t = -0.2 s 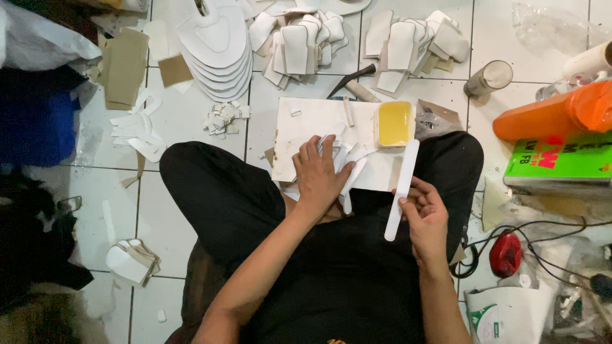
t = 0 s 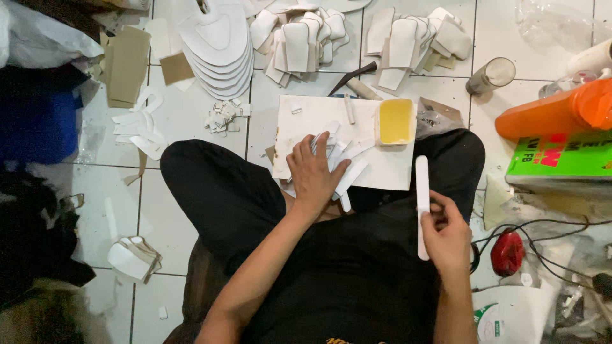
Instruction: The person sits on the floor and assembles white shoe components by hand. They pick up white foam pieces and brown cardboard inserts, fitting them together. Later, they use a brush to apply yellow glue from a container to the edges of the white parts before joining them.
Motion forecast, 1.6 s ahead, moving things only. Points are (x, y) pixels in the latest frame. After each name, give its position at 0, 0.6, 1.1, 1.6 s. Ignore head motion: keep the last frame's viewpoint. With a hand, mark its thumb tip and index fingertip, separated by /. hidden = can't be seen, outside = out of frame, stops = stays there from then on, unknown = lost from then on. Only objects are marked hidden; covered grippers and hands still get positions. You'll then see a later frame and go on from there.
long white rounded strip: (423, 207) (418, 220) stops
long white rounded strip: (351, 176) (350, 181) (387, 183) (377, 207)
left hand: (347, 163)/(326, 135) (342, 159)/(317, 136) (334, 174)/(323, 161) (357, 207)/(355, 201)
right hand: (426, 215)/(431, 195) (362, 188)/(355, 172) (395, 193)/(392, 178) (388, 218)/(389, 203)

